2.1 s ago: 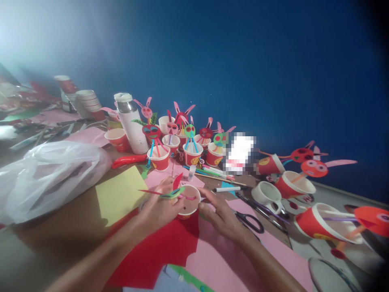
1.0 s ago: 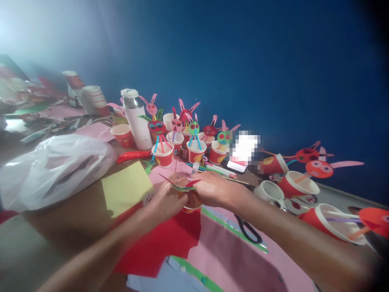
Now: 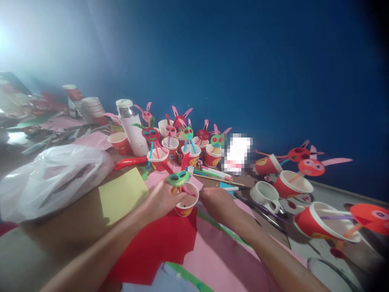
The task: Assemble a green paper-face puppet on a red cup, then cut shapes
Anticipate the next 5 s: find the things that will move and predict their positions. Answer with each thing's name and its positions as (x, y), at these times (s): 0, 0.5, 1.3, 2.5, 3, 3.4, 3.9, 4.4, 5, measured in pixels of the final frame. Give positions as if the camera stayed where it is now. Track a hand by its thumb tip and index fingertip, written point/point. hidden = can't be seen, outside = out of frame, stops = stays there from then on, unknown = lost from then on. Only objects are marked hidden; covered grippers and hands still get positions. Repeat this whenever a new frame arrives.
red paper cup with gold emblem: (186, 200) (186, 200) (189, 205) (193, 208) (194, 213) (193, 213) (192, 210) (195, 212) (195, 211)
green paper-face puppet with red ears and straw legs: (179, 178) (178, 178) (184, 173) (186, 175) (187, 186) (184, 187) (196, 179) stops
left hand: (184, 192)/(185, 191) (184, 192)/(187, 188) (178, 190)/(189, 184) (181, 192)/(180, 201) unknown
right hand: (202, 199)/(203, 204) (204, 189)/(198, 183) (196, 192)/(192, 196) (189, 195)/(188, 189) (187, 196)/(185, 190) (185, 197)/(184, 196) (196, 192)/(196, 196) (199, 191)/(205, 198) (198, 192)/(200, 198)

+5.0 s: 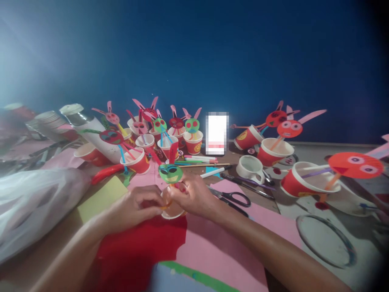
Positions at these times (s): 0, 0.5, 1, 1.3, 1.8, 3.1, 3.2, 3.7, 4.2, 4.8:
green paper-face puppet with red ears and straw legs: (171, 174) (178, 185) (177, 196) (174, 216) (168, 211) (171, 187) (170, 183) (164, 186) (162, 183) (165, 186)
left hand: (161, 208)/(165, 210) (162, 206)/(164, 210) (162, 209)/(162, 213) (163, 215)/(159, 217) (166, 209)/(165, 210) (156, 216)/(155, 219) (156, 214)/(158, 211) (172, 196)/(169, 203) (172, 194)/(173, 200) (172, 198)/(166, 212)
right hand: (173, 188)/(176, 193) (173, 203)/(171, 207) (175, 211)/(175, 209) (174, 215)/(174, 214) (170, 214)/(174, 213) (178, 213)/(171, 198) (177, 214)/(170, 198) (176, 218)/(168, 196) (180, 223)/(171, 193) (186, 218)/(178, 190)

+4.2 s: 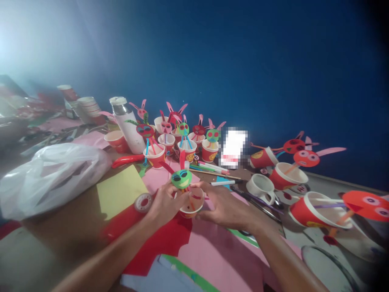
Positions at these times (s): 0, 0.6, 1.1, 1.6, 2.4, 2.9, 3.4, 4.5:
green paper-face puppet with red ears and straw legs: (181, 179) (184, 183) (187, 185) (188, 185) (192, 185) (192, 187) (192, 184) (191, 181)
left hand: (189, 192)/(188, 197) (189, 195)/(182, 206) (189, 195)/(185, 205) (190, 194)/(187, 205) (191, 195)/(184, 207) (190, 197)/(187, 208) (192, 197)/(182, 205) unknown
right hand: (195, 218)/(189, 190) (201, 215)/(196, 189) (202, 204)/(205, 214) (202, 207)/(205, 215) (204, 207)/(213, 218) (211, 210)/(216, 221) (210, 211)/(218, 223) (212, 211)/(214, 217)

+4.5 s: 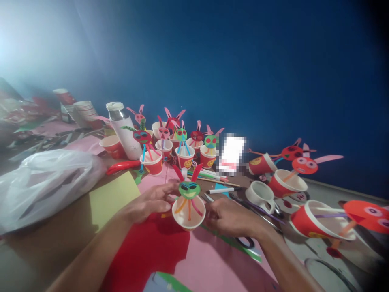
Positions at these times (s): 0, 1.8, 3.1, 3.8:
red paper cup with gold emblem: (188, 213) (179, 204) (198, 200) (195, 201)
green paper-face puppet with red ears and straw legs: (189, 190) (178, 166) (203, 162) (201, 163)
right hand: (211, 222)/(213, 230) (223, 259)/(220, 222) (197, 201)/(215, 162) (196, 202)/(213, 163)

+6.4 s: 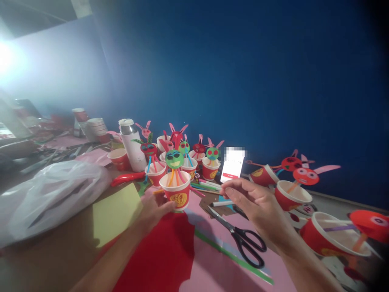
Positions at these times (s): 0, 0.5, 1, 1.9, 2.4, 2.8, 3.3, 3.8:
red paper cup with gold emblem: (177, 191) (183, 198) (189, 204) (205, 188) (210, 183) (211, 182) (196, 192) (193, 193)
green paper-face puppet with red ears and straw legs: (174, 159) (184, 166) (193, 173) (212, 165) (221, 160) (223, 159) (205, 172) (199, 171)
small white glue stick: (186, 185) (186, 185) (186, 185) (186, 185) (176, 192) (167, 198) (156, 205) (164, 208)
right hand: (226, 188)/(221, 191) (212, 195)/(208, 194) (202, 206)/(199, 197) (218, 192)/(216, 188) (221, 187)/(220, 182) (223, 187)/(222, 183) (208, 197)/(205, 195) (212, 192)/(208, 181)

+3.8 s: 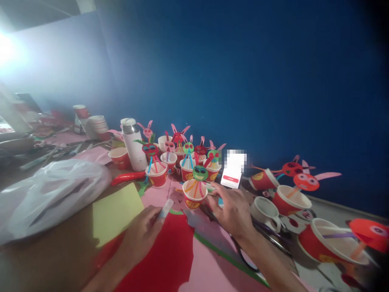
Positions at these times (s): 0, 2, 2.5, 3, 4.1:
red paper cup with gold emblem: (194, 195) (196, 194) (188, 184) hidden (208, 189)
green paper-face puppet with red ears and straw legs: (201, 174) (202, 172) (187, 153) hidden (193, 154)
black-handled scissors: (245, 255) (240, 238) (253, 232) (250, 222) (248, 213)
small white glue stick: (165, 210) (165, 221) (165, 221) (165, 221) hidden
left hand: (164, 216)/(165, 215) (199, 201)/(193, 168) (189, 178)/(179, 157) unknown
right hand: (213, 195)/(210, 184) (253, 247)/(252, 243) (265, 241)/(255, 237) (250, 240)/(240, 227) (240, 226)/(235, 211)

